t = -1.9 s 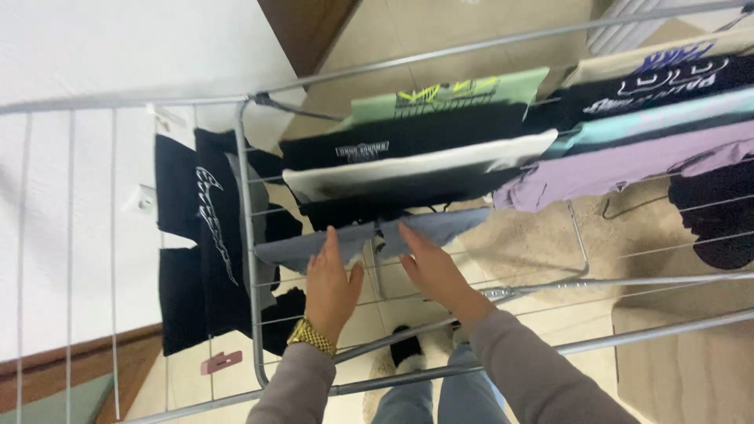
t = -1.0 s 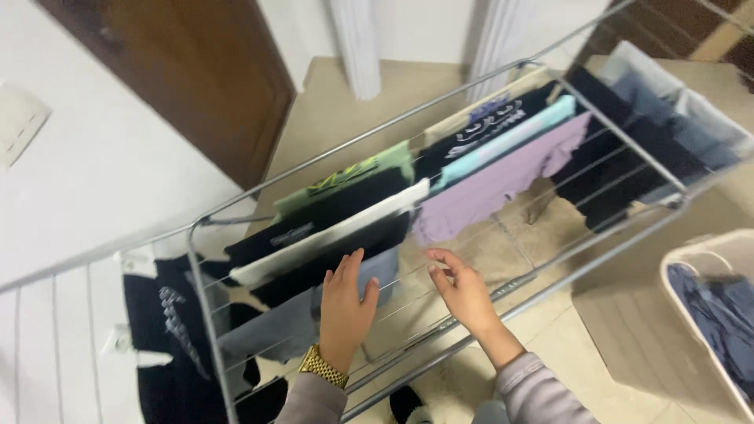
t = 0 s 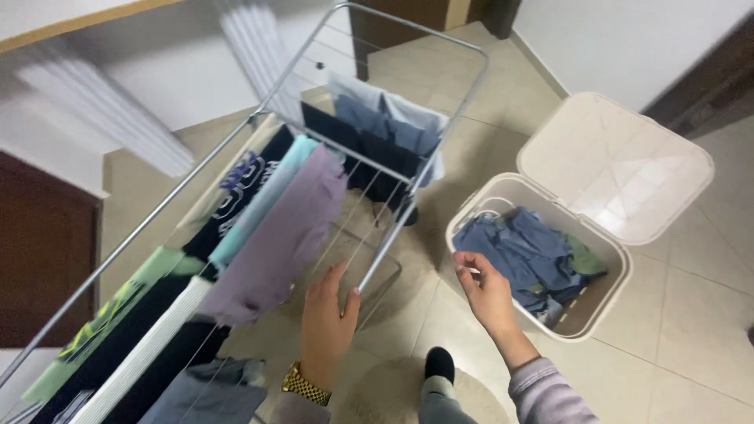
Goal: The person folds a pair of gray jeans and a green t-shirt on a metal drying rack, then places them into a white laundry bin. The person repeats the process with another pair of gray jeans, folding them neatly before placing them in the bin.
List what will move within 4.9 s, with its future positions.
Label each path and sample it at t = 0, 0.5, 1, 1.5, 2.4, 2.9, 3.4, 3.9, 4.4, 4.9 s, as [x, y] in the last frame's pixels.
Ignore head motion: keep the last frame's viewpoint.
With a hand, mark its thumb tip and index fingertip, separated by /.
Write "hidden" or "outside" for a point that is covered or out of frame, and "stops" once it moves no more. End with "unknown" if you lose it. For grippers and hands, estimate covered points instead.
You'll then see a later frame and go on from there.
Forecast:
olive green t-shirt with navy trim: [584, 257] [584, 257] [584, 257] [591, 254] [551, 224] [539, 224] [504, 280] [416, 349] outside outside
left hand: [355, 289]/[345, 263] [427, 268]/[419, 246] [407, 340]/[403, 311] [406, 341]/[401, 320] [456, 311]/[445, 289] [438, 320]/[434, 292] [434, 337]/[425, 297] [383, 300]/[387, 279] [236, 383]/[242, 336] outside
right hand: [460, 268]/[457, 260] [533, 250]/[528, 244] [571, 259]/[576, 252] [570, 261]/[571, 259] [564, 243]/[561, 236] [567, 238]/[561, 233] [509, 247]/[500, 244] [397, 296]/[383, 279] [267, 401]/[262, 379] [310, 400]/[318, 389]

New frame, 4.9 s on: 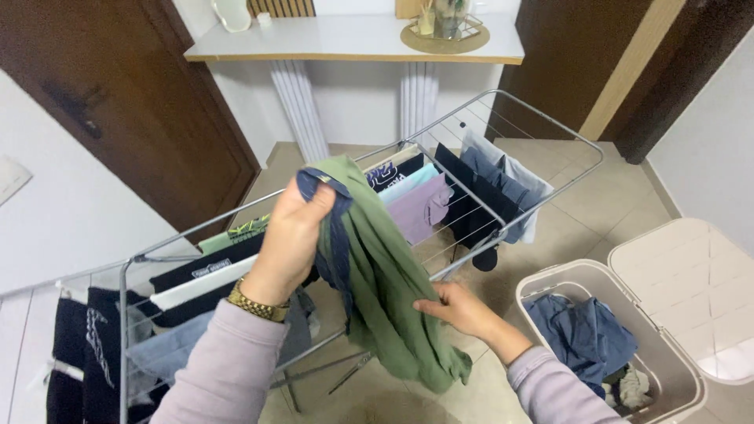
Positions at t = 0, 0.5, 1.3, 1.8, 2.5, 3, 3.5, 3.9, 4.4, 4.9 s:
olive green t-shirt with navy trim: [383, 283] [360, 296] [385, 333] [401, 321] [396, 319] [386, 372] outside [320, 415] [321, 398] outside
left hand: [327, 182]/[336, 168] [241, 213]/[240, 206] [192, 301]/[202, 304] [248, 350]/[229, 312] [249, 304]/[255, 292] [324, 302]/[308, 286] [328, 322]/[321, 308] [304, 332]/[295, 322] [311, 337]/[299, 325] [322, 344]/[305, 357]
right hand: [415, 302]/[419, 304] [488, 315]/[488, 305] [515, 258]/[507, 247] [523, 227]/[519, 221] [534, 262]/[531, 258] [484, 284]/[479, 282] [329, 342]/[311, 309] [304, 336]/[297, 313] [301, 318]/[292, 307] [293, 326]/[282, 319]

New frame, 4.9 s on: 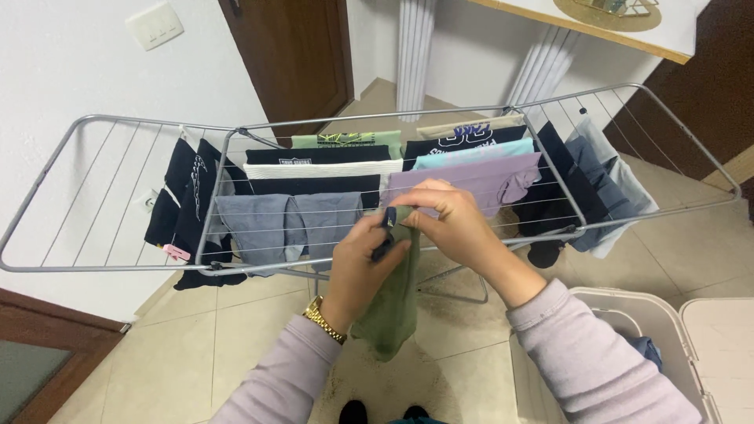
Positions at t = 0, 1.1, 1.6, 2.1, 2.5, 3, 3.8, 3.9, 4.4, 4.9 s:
olive green t-shirt with navy trim: [391, 294] [442, 225] [472, 228] [448, 254] [435, 290] [458, 254] [444, 312] [440, 304] [430, 247] [437, 233]
left hand: [410, 243]/[392, 248] [385, 273]/[377, 273] [340, 285]/[335, 285] [302, 260]/[286, 251] [285, 285]/[293, 265] [302, 228]/[269, 246] [298, 242]/[282, 257] [297, 241]/[284, 245] [287, 219]/[281, 232] [265, 187]/[271, 193]
right hand: [395, 215]/[388, 206] [491, 116]/[494, 95] [573, 111]/[583, 97] [604, 173]/[604, 164] [600, 263]/[587, 262] [610, 216]/[612, 222] [593, 230]/[595, 230] [591, 228]/[594, 230] [586, 218]/[598, 221] [607, 180]/[573, 188]

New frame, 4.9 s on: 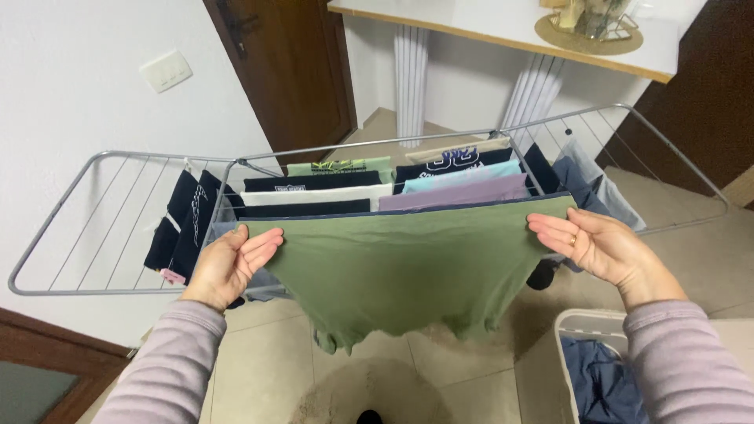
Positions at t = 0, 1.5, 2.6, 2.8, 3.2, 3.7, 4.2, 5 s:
olive green t-shirt with navy trim: [406, 269] [423, 275] [444, 228] [444, 240] [447, 252] [449, 254] [448, 252] [456, 243]
left hand: [244, 228]/[249, 234] [326, 301]/[316, 288] [367, 224]/[360, 204] [365, 236]/[361, 218] [373, 249]/[362, 240] [374, 248]/[358, 231] [377, 242]/[356, 225] [365, 280]/[356, 283]
right hand: [569, 213]/[541, 221] [540, 296]/[539, 277] [510, 193]/[515, 182] [501, 208]/[506, 196] [494, 213]/[505, 208] [498, 214]/[504, 201] [497, 213]/[504, 203] [551, 250]/[561, 241]

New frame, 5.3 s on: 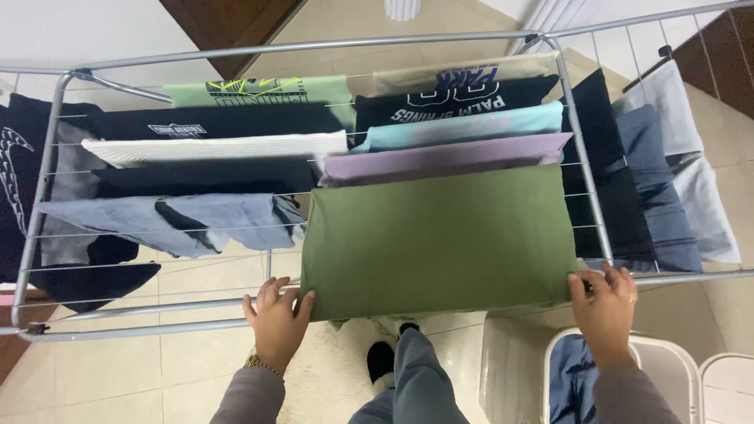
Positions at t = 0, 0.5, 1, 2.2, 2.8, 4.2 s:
left hand: [311, 297]/[301, 300] [301, 275]/[298, 277] [300, 249]/[299, 268] [313, 283]/[303, 297] [297, 280]/[288, 297] [296, 258]/[285, 255]
right hand: [574, 280]/[582, 276] [600, 248]/[604, 253] [591, 225]/[592, 230] [566, 261]/[576, 264] [583, 250]/[587, 263] [567, 245]/[579, 234]

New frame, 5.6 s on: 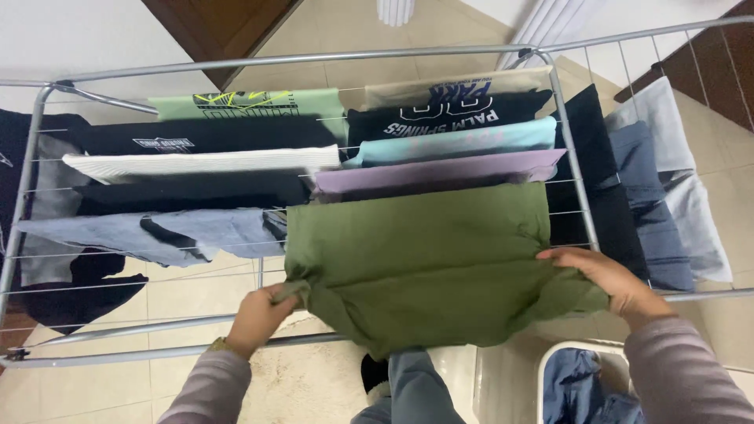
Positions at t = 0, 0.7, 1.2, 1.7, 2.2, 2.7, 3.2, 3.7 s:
olive green t-shirt with navy trim: [424, 269] [405, 213] [403, 211] [401, 207] [402, 204] [402, 203] [408, 214] [409, 212]
left hand: [297, 297]/[301, 292] [267, 207]/[283, 209] [266, 191]/[285, 193] [276, 196]/[286, 204] [276, 209]/[278, 208] [296, 219]/[297, 222] [276, 225]/[281, 229] [279, 227]/[275, 231]
right hand: [555, 259]/[537, 256] [566, 176]/[535, 205] [552, 160]/[525, 187] [536, 152]/[521, 184] [539, 174]/[525, 188] [519, 192]/[529, 199] [534, 190]/[530, 194] [543, 203]/[547, 207]

